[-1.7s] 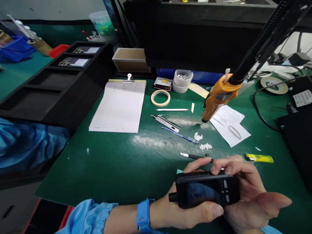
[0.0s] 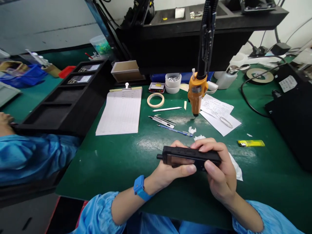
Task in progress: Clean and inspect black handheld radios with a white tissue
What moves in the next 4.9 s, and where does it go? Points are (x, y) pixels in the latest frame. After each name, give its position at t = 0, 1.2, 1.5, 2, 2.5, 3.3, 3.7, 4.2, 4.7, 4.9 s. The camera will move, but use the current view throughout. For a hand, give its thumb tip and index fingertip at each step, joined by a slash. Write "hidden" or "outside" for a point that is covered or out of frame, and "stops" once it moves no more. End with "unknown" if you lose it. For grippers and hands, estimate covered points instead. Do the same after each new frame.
black handheld radio: (191, 158) (179, 155) (175, 156) (173, 157) (177, 155) (188, 159) stops
left hand: (199, 170)/(184, 159) (177, 149)/(188, 147) (171, 145)/(188, 143) (161, 143)/(187, 141) (161, 144)/(192, 142) (199, 167)/(202, 140) (201, 168)/(199, 138) (200, 165)/(200, 138) (198, 167)/(200, 146) (198, 170)/(200, 149)
right hand: (206, 159)/(200, 153) (175, 186)/(189, 157) (171, 184)/(186, 162) (171, 180)/(182, 168) (180, 176)/(186, 157) (211, 154)/(197, 147) (212, 151)/(197, 146) (211, 149)/(196, 145) (209, 154)/(196, 144) (210, 155)/(196, 143)

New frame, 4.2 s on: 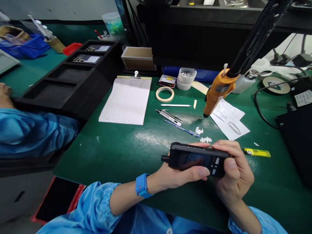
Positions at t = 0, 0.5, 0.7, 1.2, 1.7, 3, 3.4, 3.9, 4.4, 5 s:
black handheld radio: (198, 160) (199, 160) (199, 160) (199, 160) (198, 159) (197, 160) (197, 160) (198, 160) (197, 160) (192, 153)
left hand: (218, 169)/(213, 141) (214, 171)/(213, 148) (213, 174)/(213, 151) (211, 170)/(207, 146) (216, 170)/(209, 142) (219, 169)/(215, 148) (219, 168)/(215, 147) (218, 169)/(214, 147) (217, 170)/(214, 146) (191, 147)/(199, 152)
right hand: (227, 155)/(211, 147) (226, 159)/(211, 146) (227, 161)/(212, 146) (226, 159)/(211, 146) (226, 157)/(209, 146) (226, 156)/(209, 147) (226, 155)/(207, 146) (227, 156)/(208, 147) (226, 160)/(209, 149) (189, 170)/(203, 158)

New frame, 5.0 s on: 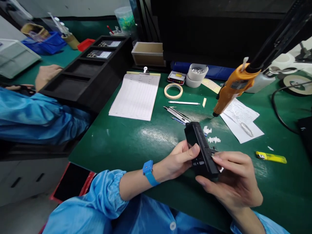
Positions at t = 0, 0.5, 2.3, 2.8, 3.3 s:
black handheld radio: (201, 151) (196, 150) (182, 146) (180, 136) (194, 148)
left hand: (201, 144)/(207, 151) (209, 146)/(205, 151) unknown
right hand: (197, 168)/(213, 157) (190, 174)/(209, 155) (168, 168)/(185, 143) (169, 162)/(180, 149) (182, 169)/(198, 159)

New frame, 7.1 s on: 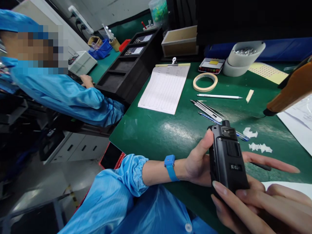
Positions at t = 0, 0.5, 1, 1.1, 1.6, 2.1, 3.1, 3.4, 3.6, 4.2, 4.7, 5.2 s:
black handheld radio: (228, 162) (228, 163) (216, 139) (215, 138) (206, 148) (207, 142) (197, 119) (205, 121) (211, 123) (242, 162) (243, 163) (248, 168)
white tissue: (292, 190) (292, 190) (292, 190) (292, 190) (292, 190) (292, 190) (292, 190) (292, 190) (292, 190) (292, 190) (292, 190) outside
metal tweezers: (213, 109) (213, 109) (213, 109) (213, 109) (213, 109) (213, 109) (215, 113) hidden hidden hidden outside hidden
left hand: (202, 126)/(297, 188) (207, 135)/(300, 187) (224, 130)/(225, 110) (227, 133)/(222, 109) (241, 161)/(214, 122) (241, 150)/(213, 122) (200, 98)/(209, 110) (232, 129)/(222, 111) (239, 145)/(224, 115) (273, 211)/(260, 165) (268, 211)/(266, 168) (266, 225)/(281, 174)

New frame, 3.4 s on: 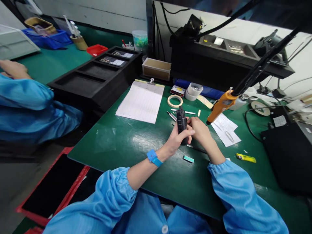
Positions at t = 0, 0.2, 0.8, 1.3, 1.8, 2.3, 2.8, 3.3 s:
black handheld radio: (182, 126) (184, 128) (201, 149) (201, 150) (203, 152) stops
white tissue: (228, 159) (228, 159) (228, 159) (228, 159) (233, 168) (222, 165) (224, 170) (223, 172)
metal tweezers: hidden hidden hidden (248, 177) (243, 170) (243, 171) (241, 171) (239, 180)
left hand: (197, 129)/(189, 120) (200, 138)/(190, 123) (215, 167)/(208, 149) (213, 169)/(210, 151) (213, 177)/(215, 152) (215, 177)/(214, 154) (216, 178)/(214, 155) (213, 178)/(215, 154)
right hand: (182, 125)/(186, 123) (184, 124)/(188, 123) (280, 163)/(270, 168) (249, 182)/(241, 176) (250, 178)/(243, 173) (248, 177)/(244, 179) (240, 174)/(234, 184) (239, 172)/(224, 162)

